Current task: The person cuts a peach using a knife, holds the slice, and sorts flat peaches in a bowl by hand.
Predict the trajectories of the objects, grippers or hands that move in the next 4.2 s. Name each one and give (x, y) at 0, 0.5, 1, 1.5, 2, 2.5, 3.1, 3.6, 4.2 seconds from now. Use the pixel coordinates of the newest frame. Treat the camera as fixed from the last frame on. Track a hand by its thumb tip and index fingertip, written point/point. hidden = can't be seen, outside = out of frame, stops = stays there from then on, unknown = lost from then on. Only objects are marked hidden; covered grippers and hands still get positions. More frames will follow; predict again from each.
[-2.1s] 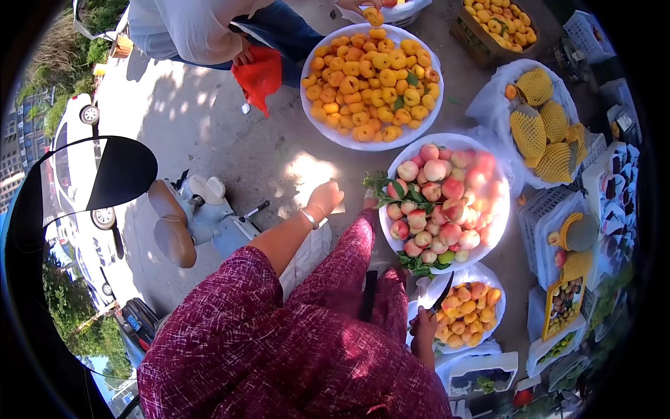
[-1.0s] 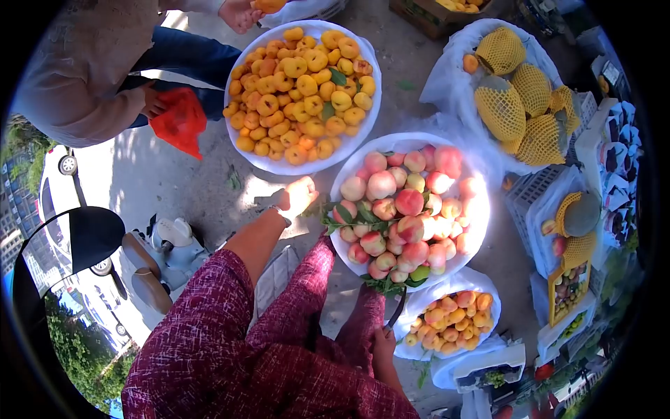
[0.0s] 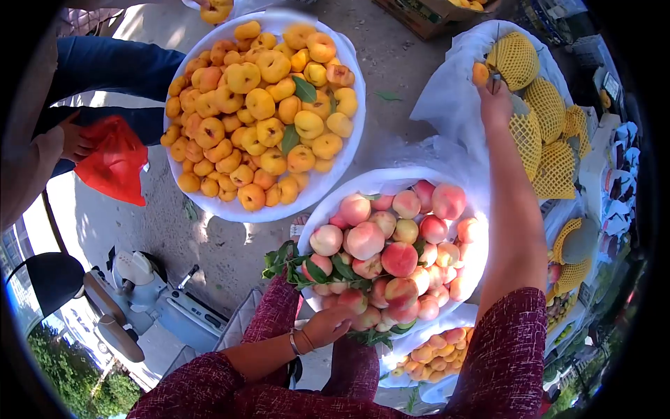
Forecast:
curved knife with wooden handle: (496, 75) (490, 59) (509, 75) (507, 226) (518, 367) outside outside outside outside
yellow flat peach: (479, 73) (485, 70) (487, 73) (476, 213) (478, 359) outside outside outside hidden
left hand: (351, 322)/(355, 317) (346, 306)/(350, 297) (351, 303)/(354, 296) (374, 290)/(374, 276) (463, 383)/(475, 324) outside outside outside unknown
right hand: (479, 83)/(489, 87) (479, 68)/(493, 69) (484, 71)/(492, 75) (496, 226)/(480, 201) (477, 384)/(485, 375) outside outside outside unknown

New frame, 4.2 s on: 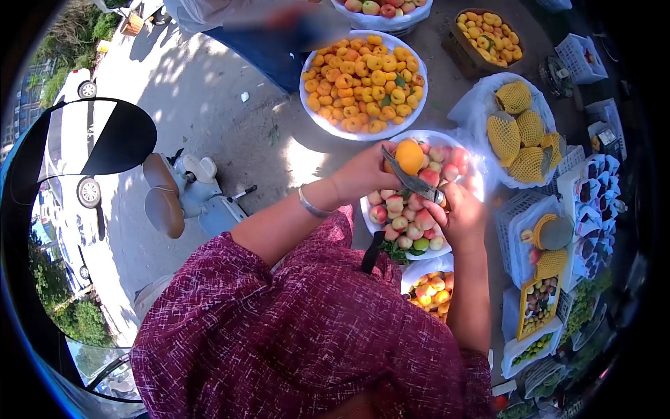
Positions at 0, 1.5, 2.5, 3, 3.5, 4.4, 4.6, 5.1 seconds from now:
curved knife with wooden handle: (421, 188) (373, 101) (364, 76) (369, 77) (376, 85) (399, 108) (401, 120) (420, 158)
yellow flat peach: (407, 157) (336, 91) (325, 75) (326, 70) (322, 71) (352, 98) (371, 138) (392, 174)
left hand: (412, 186)/(413, 154) (342, 109)/(339, 84) (333, 86)/(332, 72) (335, 83)/(333, 66) (331, 84)/(332, 67) (360, 116)/(356, 90) (379, 159)/(371, 123) (393, 197)/(391, 158)
right hand: (424, 204)/(444, 198) (369, 104)/(392, 116) (362, 85)/(388, 86) (374, 87)/(388, 81) (389, 98)/(402, 89) (393, 119)/(408, 115) (380, 144)/(399, 128) (392, 184)/(409, 172)

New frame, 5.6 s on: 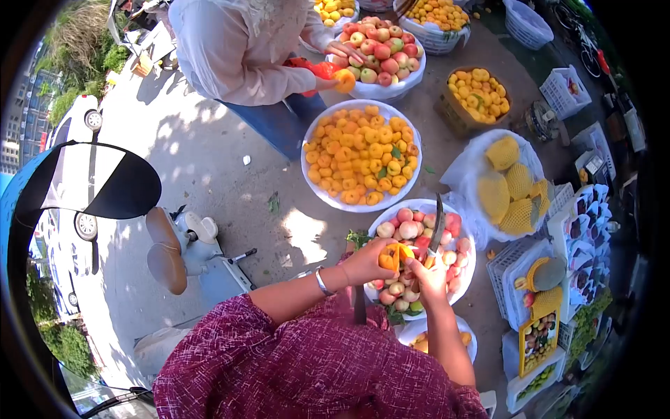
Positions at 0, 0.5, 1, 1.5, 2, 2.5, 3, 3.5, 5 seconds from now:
curved knife with wooden handle: (434, 239) (454, 243) (474, 258) (527, 354) (538, 393) (534, 375) (538, 365) (526, 326) (494, 324)
yellow flat peach: (392, 257) (398, 251) (423, 242) (420, 245) (415, 254) (405, 243) (409, 245) (420, 242) (428, 224)
yellow peach slice: (407, 253) (423, 254) (452, 258) (494, 387) outside outside outside (509, 345) (485, 313)
left hand: (394, 275)/(394, 240) (402, 272)/(406, 239) (422, 253)/(431, 240) (420, 257)/(424, 242) (415, 267)/(419, 252) (404, 254)/(408, 245) (408, 256)/(411, 245) (419, 251)/(419, 239) (428, 230)/(427, 221)
right hand: (409, 259)/(413, 251) (434, 255)/(433, 247) (462, 266)/(448, 249) (495, 398)/(507, 370) outside outside outside/(488, 410) (513, 359)/(513, 341) (490, 322)/(486, 306)

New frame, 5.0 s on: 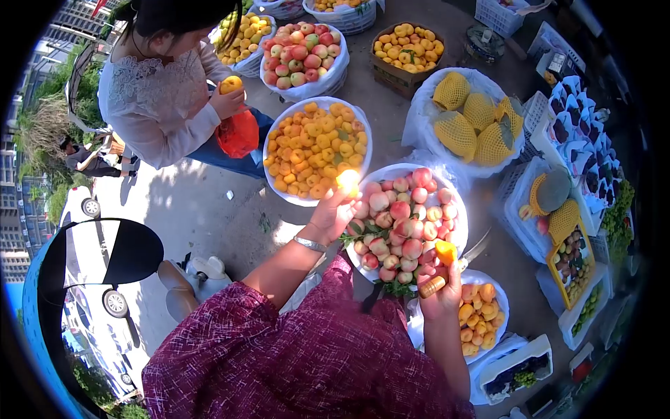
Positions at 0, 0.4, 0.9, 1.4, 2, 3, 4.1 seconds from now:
curved knife with wooden handle: (464, 262) (468, 268) (445, 350) (415, 385) (414, 374) hidden (486, 302)
yellow flat peach: (349, 182) (330, 191) (279, 207) (255, 214) (278, 225) (291, 235) (400, 198)
yellow peach slice: (446, 252) (444, 261) (410, 352) (388, 378) (382, 370) outside hidden
left hand: (347, 188)/(350, 180) (329, 195)/(334, 190) (278, 225)/(278, 203) (270, 242)/(246, 203) (253, 229)/(262, 211) (271, 246)/(283, 218) (408, 196)/(413, 189)
right hand: (457, 261)/(446, 243) (455, 276)/(447, 252) (414, 386)/(418, 324) (391, 413)/(402, 357) (389, 405)/(400, 358) unknown

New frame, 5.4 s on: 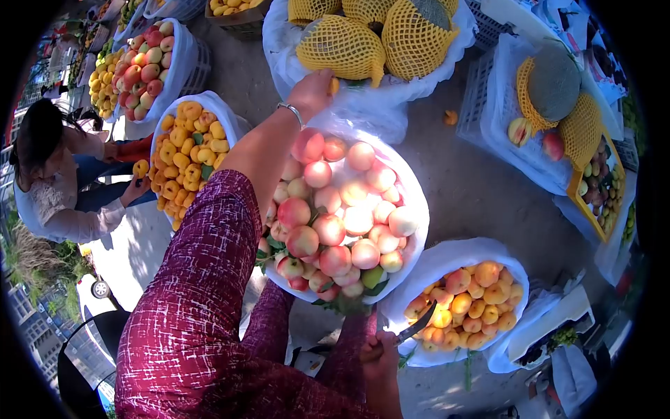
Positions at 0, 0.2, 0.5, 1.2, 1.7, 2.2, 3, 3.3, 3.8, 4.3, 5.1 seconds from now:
curved knife with wooden handle: (410, 330) (407, 327) (405, 325) (417, 308) (380, 179) (353, 112) (357, 107) (352, 116) stops
left hand: (329, 96)/(331, 80) (329, 90)/(331, 75) (325, 84)/(326, 72) (307, 90)/(299, 67) (292, 308)/(291, 288) (263, 326)/(260, 313) (266, 330)/(264, 319) (269, 333)/(262, 316) (266, 340)/(259, 317) (269, 331)/(267, 310) (252, 315)/(260, 308)
right hand: (384, 335)/(387, 339) (382, 332)/(383, 336) (381, 329)/(386, 334) (390, 317)/(390, 323) (365, 200)/(369, 194) (342, 130)/(351, 137) (340, 127)/(351, 136) (344, 181)/(351, 170) (330, 387)/(355, 369) (331, 384)/(347, 369) (347, 387)/(355, 377)

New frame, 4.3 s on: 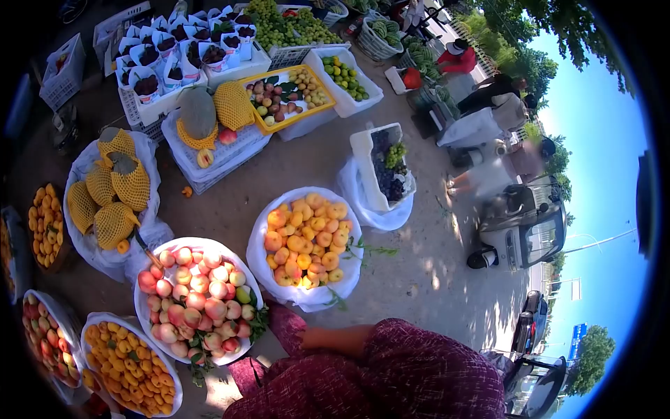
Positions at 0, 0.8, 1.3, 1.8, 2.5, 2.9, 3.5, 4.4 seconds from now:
left hand: (247, 375)/(234, 370) (221, 372)/(218, 364) (194, 361)/(191, 354) (62, 374)/(73, 362) unknown
right hand: (301, 349)/(296, 336) (295, 336)/(293, 329) (289, 329)/(287, 320) (298, 329)/(295, 319) (302, 325)/(300, 315) (291, 318)/(288, 308) (273, 323)/(266, 312) (286, 319)/(281, 316)

